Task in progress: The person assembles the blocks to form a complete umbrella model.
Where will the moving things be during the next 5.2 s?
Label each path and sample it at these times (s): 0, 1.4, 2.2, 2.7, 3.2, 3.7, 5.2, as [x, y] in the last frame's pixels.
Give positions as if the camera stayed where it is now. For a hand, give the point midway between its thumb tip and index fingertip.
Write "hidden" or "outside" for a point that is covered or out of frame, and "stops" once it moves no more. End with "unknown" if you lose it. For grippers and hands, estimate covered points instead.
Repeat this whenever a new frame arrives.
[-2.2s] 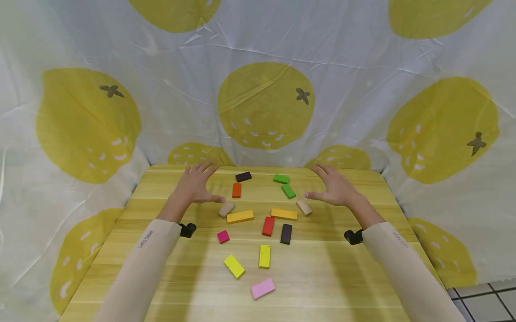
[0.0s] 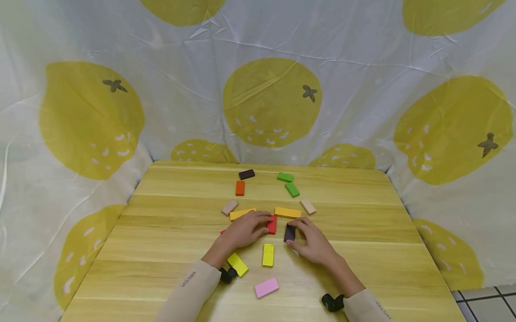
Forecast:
dark purple block: [289, 233] [287, 234] [277, 236] [274, 238] [269, 238] stops
right hand: [282, 234] [283, 235] [272, 238] [269, 241] [264, 239] [265, 235] [267, 232]

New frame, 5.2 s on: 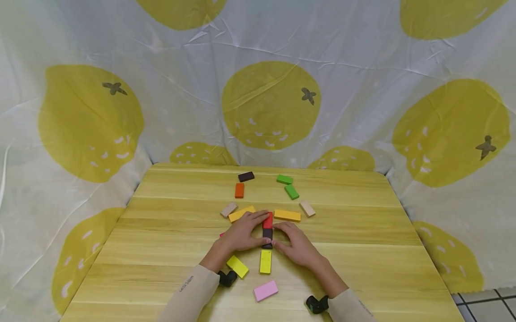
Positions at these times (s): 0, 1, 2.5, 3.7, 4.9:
left hand: [265, 227] [265, 228] [265, 228] [264, 237] [265, 239]
right hand: [267, 235] [266, 250] [262, 257] [264, 254] [281, 226]

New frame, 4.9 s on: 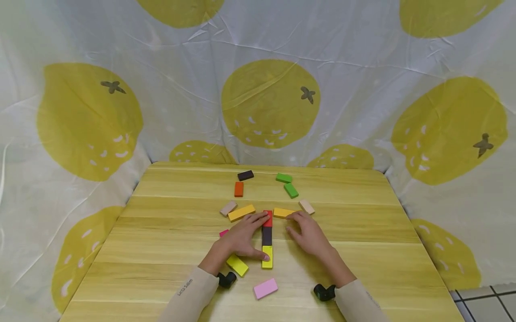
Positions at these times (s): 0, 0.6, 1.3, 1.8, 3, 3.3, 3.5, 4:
long orange-yellow block: [285, 213] [284, 213] [280, 206] [276, 206] stops
right hand: [281, 225] [280, 215] [275, 207] [271, 208] [268, 213] [266, 218] [266, 221] [265, 223]

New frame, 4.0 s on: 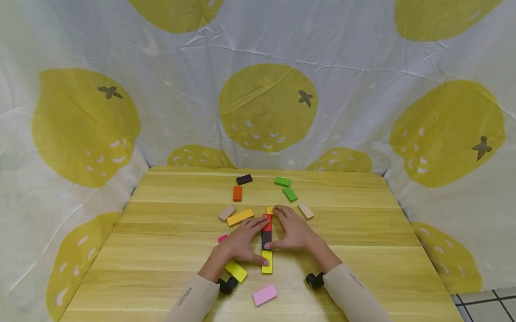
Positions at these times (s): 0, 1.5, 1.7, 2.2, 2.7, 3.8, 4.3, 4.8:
long orange-yellow block: [240, 217] [240, 217] [240, 217] [240, 217] [245, 215] [252, 212] stops
left hand: [264, 242] [264, 242] [263, 242] [257, 234] [241, 223] [247, 215] [250, 211] [251, 213]

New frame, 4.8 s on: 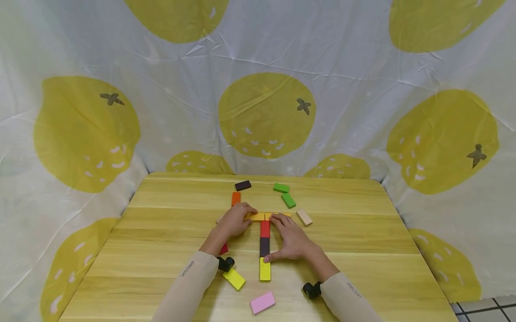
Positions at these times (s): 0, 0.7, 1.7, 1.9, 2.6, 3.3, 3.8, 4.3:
left hand: [250, 218] [251, 218] [252, 219] [255, 223] [262, 239] unknown

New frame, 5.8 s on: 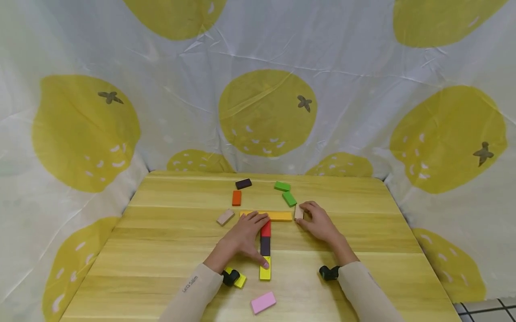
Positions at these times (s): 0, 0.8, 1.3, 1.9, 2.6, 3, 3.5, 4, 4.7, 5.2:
right hand: [293, 214] [291, 211] [291, 212] [291, 212] [292, 205] [286, 201] [286, 200] [290, 197] [290, 200] [288, 201]

